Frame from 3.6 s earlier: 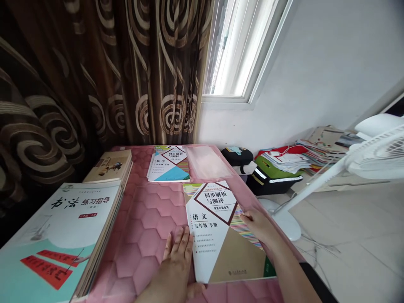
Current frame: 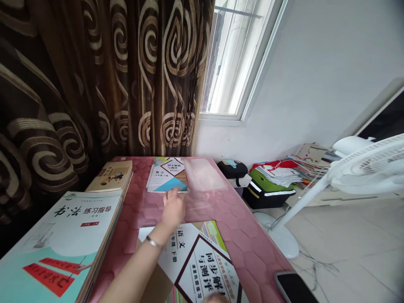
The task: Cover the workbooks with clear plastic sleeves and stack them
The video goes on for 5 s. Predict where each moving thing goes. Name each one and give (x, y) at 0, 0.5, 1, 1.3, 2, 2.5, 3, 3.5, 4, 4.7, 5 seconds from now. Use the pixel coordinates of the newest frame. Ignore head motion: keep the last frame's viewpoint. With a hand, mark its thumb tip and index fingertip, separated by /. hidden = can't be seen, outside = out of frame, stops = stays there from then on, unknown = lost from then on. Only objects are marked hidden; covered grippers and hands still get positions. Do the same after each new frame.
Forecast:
Chinese workbook with white and tan cover: (188, 264) (185, 273) (184, 271) (183, 270) (183, 257) (186, 257) (185, 263) (185, 268) stops
clear plastic book sleeve: (197, 209) (173, 212) (173, 212) (173, 212) (173, 212) (173, 212) (169, 212) stops
left hand: (181, 200)/(185, 197) (171, 254)/(174, 233) (164, 242)/(169, 237) (131, 219)/(145, 227) (141, 224)/(142, 229) (134, 219)/(134, 217) (141, 223)/(133, 213) (141, 229)/(134, 219) (142, 231)/(139, 220) stops

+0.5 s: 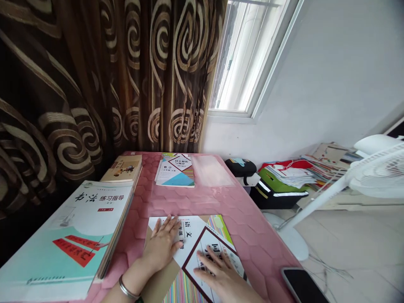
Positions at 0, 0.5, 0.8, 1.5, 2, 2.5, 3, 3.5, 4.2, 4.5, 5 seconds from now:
Chinese workbook with white and tan cover: (193, 259) (192, 257) (191, 255) (191, 244) (194, 244) (192, 250) (193, 255) (192, 254) (193, 256) stops
clear plastic book sleeve: (189, 205) (189, 205) (189, 205) (189, 205) (189, 205) (179, 200) stops
left hand: (179, 242)/(181, 223) (173, 230)/(178, 226) (143, 206)/(156, 215) (152, 212)/(153, 217) (145, 207)/(144, 206) (151, 212)/(144, 202) (151, 218)/(144, 209) (153, 219)/(149, 210) (153, 218)/(148, 212) (153, 221)/(148, 212) (152, 221)/(148, 208)

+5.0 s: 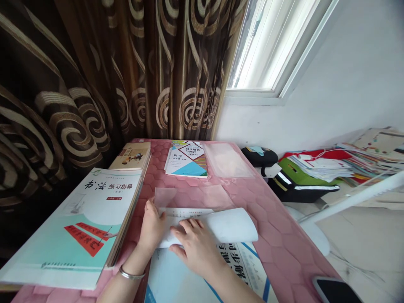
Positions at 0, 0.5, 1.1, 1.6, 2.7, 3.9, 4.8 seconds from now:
Chinese workbook with white and tan cover: (207, 254) (207, 254) (206, 255) (207, 254) (206, 251) (203, 247) (203, 245)
left hand: (161, 212)/(157, 198) (170, 220)/(176, 216) (163, 213)/(167, 204) (163, 210)/(168, 207) (162, 208)/(165, 203) (157, 210)/(157, 208) (156, 212)/(160, 209)
right hand: (170, 247)/(172, 232) (171, 246)/(175, 234) (174, 235)/(176, 219) (174, 234)/(176, 218) (174, 225)/(175, 212) (233, 203)/(232, 198) (233, 205)/(231, 199)

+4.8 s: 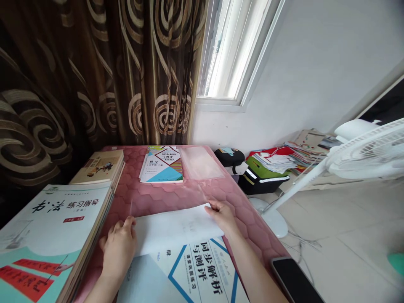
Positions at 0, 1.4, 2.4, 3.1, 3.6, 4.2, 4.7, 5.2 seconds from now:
left hand: (128, 227)/(133, 223) (169, 222)/(175, 212) (198, 214)/(197, 202) (200, 214)/(198, 202) (198, 215)/(197, 204) (152, 215)/(155, 206) (134, 217)/(142, 208) (131, 217)/(138, 210)
right hand: (206, 207)/(204, 202) (207, 207)/(208, 202) (215, 215)/(214, 216) (213, 216)/(209, 215) (215, 214)/(210, 212) (214, 215)/(209, 215) (213, 212)/(209, 212) (212, 212)/(209, 212)

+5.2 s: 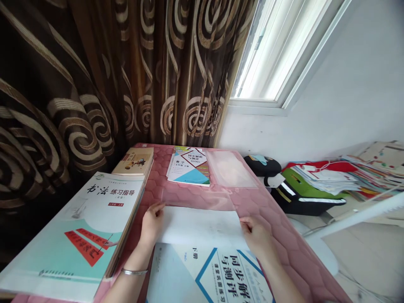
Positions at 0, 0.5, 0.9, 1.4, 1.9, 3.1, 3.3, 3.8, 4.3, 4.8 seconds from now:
clear plastic book sleeve: (198, 199) (198, 200) (197, 199) (197, 195) (203, 186) (200, 193) (201, 194) (199, 198) (200, 192) (202, 192)
left hand: (160, 210)/(166, 205) (160, 211)/(156, 211) (161, 210)/(155, 211) (161, 207)/(155, 208) (166, 202)/(162, 206) (163, 206)/(161, 212) (163, 206)/(161, 213) stops
right hand: (243, 223)/(238, 222) (244, 223)/(239, 222) (242, 219)/(239, 219) (240, 213)/(238, 217) (248, 211)/(244, 216) (246, 210)/(242, 218) (246, 210)/(245, 221) (244, 211)/(245, 223) (246, 210)/(242, 220) (250, 211)/(247, 220)

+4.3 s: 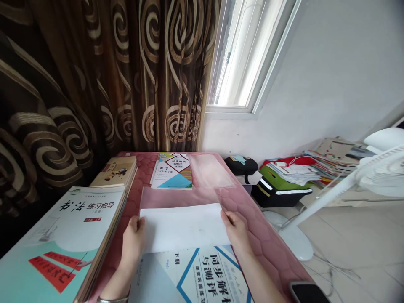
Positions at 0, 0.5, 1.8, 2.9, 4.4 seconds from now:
Chinese workbook with white and tan cover: (187, 253) (184, 252) (185, 248) (186, 247) (185, 243)

